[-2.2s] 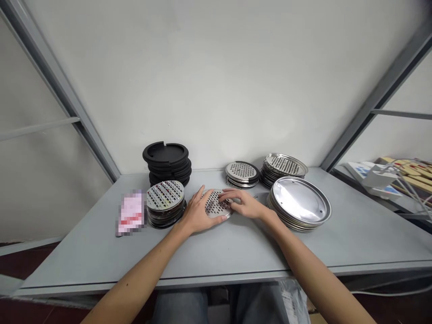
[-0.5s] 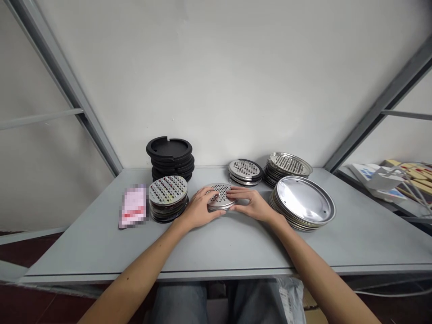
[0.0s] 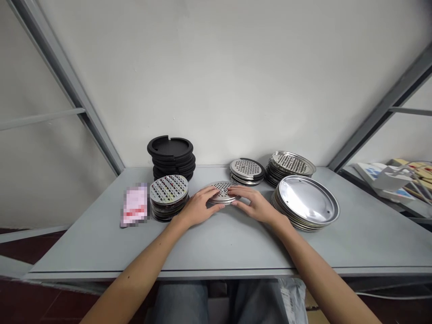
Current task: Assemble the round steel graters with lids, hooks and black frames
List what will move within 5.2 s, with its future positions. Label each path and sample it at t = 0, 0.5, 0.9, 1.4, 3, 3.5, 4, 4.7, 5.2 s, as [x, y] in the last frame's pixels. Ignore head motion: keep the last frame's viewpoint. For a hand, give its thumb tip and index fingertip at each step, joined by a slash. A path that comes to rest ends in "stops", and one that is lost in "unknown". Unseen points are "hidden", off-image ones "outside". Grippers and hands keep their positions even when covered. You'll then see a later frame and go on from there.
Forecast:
perforated steel lid: [222, 192] [224, 192] [224, 193] [225, 190] [298, 151] [294, 160] stops
left hand: [223, 206]/[222, 191] [225, 207]/[224, 192] [224, 212]/[224, 192] [221, 197]/[224, 187] [221, 202]/[225, 204] [220, 204]/[222, 208] [221, 203]/[222, 208] [225, 221]/[220, 192] [223, 225]/[214, 189]
right hand: [233, 204]/[226, 194] [231, 206]/[223, 196] [230, 207]/[222, 197] [235, 198]/[229, 188] [313, 158]/[320, 157] [309, 162]/[317, 165] unknown

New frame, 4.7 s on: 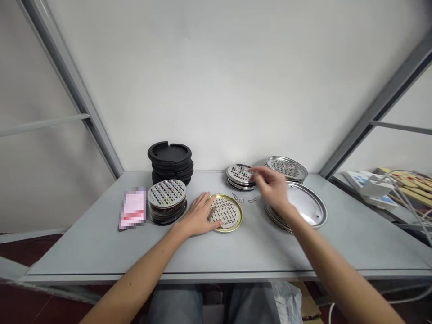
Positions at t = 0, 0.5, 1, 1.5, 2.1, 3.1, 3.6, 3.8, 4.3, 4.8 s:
gold round metal tray: [225, 214] [225, 214] [225, 214] [225, 214] [225, 214] [221, 209] [220, 209] [220, 208] stops
left hand: [221, 225]/[217, 197] [219, 229]/[211, 194] [216, 227]/[215, 196] [218, 234]/[217, 197] [219, 231]/[215, 197] [220, 224]/[213, 196] [222, 228]/[213, 195] [223, 227]/[213, 194] [225, 226]/[214, 192] [225, 224]/[212, 191]
right hand: [256, 174]/[249, 171] [232, 194]/[227, 192] [243, 197]/[235, 193] [238, 195]/[235, 195] [243, 189]/[236, 185] [231, 203]/[230, 205] [230, 206]/[230, 210] [231, 205]/[231, 209] [232, 203]/[232, 206] [231, 200]/[231, 202]

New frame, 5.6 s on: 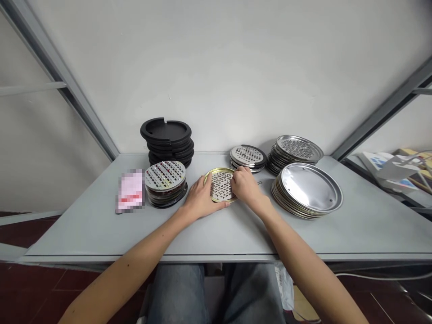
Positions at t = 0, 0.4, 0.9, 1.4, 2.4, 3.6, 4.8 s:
round steel grater disc: [222, 185] [222, 188] [224, 188] [226, 185] [233, 172] [168, 169] [164, 174]
left hand: [229, 204]/[211, 172] [230, 205]/[208, 170] [230, 205]/[211, 171] [229, 203]/[211, 172] [228, 202]/[213, 168] [180, 177]/[162, 148] [220, 194]/[223, 179]
right hand: [235, 178]/[234, 181] [235, 179]/[235, 182] [237, 179]/[236, 182] [241, 180]/[241, 183] [248, 162]/[251, 157] [241, 165]/[239, 164] [239, 167]/[237, 168]

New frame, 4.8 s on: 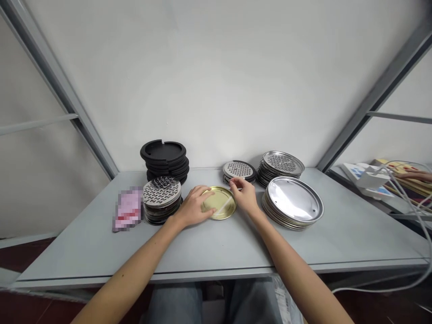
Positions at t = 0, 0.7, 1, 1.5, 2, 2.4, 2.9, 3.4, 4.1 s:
left hand: [214, 208]/[216, 194] [216, 220]/[218, 215] [193, 245]/[198, 240] [141, 221]/[131, 196] [173, 253]/[180, 249] [226, 217]/[226, 207] [222, 219]/[226, 217] [218, 211]/[218, 200] [219, 221]/[211, 186]
right hand: [231, 181]/[229, 183] [225, 189]/[223, 190] [226, 189]/[223, 190] [224, 190]/[222, 191] [224, 191]/[221, 191] [226, 189]/[224, 190] [227, 189]/[224, 189] [228, 189]/[225, 188] [229, 189]/[227, 183]

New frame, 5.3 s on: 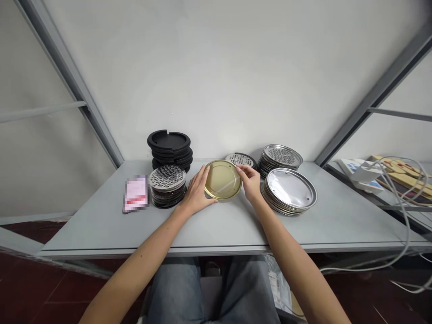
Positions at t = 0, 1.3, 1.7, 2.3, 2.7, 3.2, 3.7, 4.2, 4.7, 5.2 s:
gold round metal tray: [222, 180] [289, 185] [290, 186] stops
round steel grater with perforated lid: [240, 161] [240, 161] [240, 161] [239, 162] [240, 162] [216, 170] [216, 182] [218, 185] [218, 184] [221, 182]
black round frame: [244, 161] [244, 161] [244, 161] [242, 163] [242, 164] [218, 171] [217, 182] [220, 186] [221, 185] [238, 174]
right hand: [237, 168]/[236, 168] [307, 178]/[305, 175] [309, 171]/[307, 168] [234, 173]/[238, 161] [241, 171]/[240, 165] [228, 180]/[219, 172] [227, 185]/[226, 172] [234, 184]/[228, 175] [233, 184]/[229, 173] [246, 176]/[244, 163]

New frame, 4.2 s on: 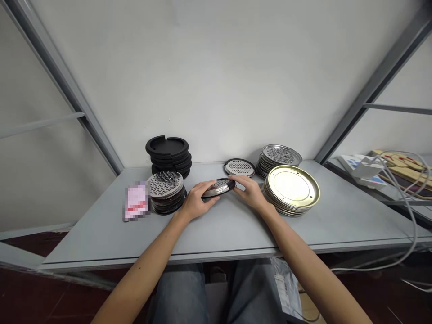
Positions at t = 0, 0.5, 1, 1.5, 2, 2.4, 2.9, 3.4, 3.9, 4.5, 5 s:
round steel grater with perforated lid: [217, 188] [217, 188] [220, 185] [199, 178] [211, 189] [208, 191] stops
black round frame: [219, 189] [221, 189] [237, 176] [241, 171] [242, 164] [232, 168] [221, 177] [204, 141] [179, 140] [170, 143] [172, 144]
left hand: [216, 197]/[219, 183] [220, 200]/[219, 187] [218, 200]/[216, 185] [195, 188]/[189, 179] [218, 198]/[222, 190] [216, 207]/[221, 199] [214, 185]/[223, 182] [170, 143]/[164, 130] [155, 144]/[156, 142] [155, 145]/[156, 143] [168, 155]/[154, 138]
right hand: [234, 186]/[228, 178] [232, 186]/[228, 176] [246, 178]/[243, 165] [257, 171]/[262, 161] [251, 172]/[259, 165] [243, 179]/[249, 168] [236, 187]/[238, 175] [218, 155]/[218, 144] [190, 147]/[188, 139] [190, 150]/[181, 145] [186, 139]/[192, 136]

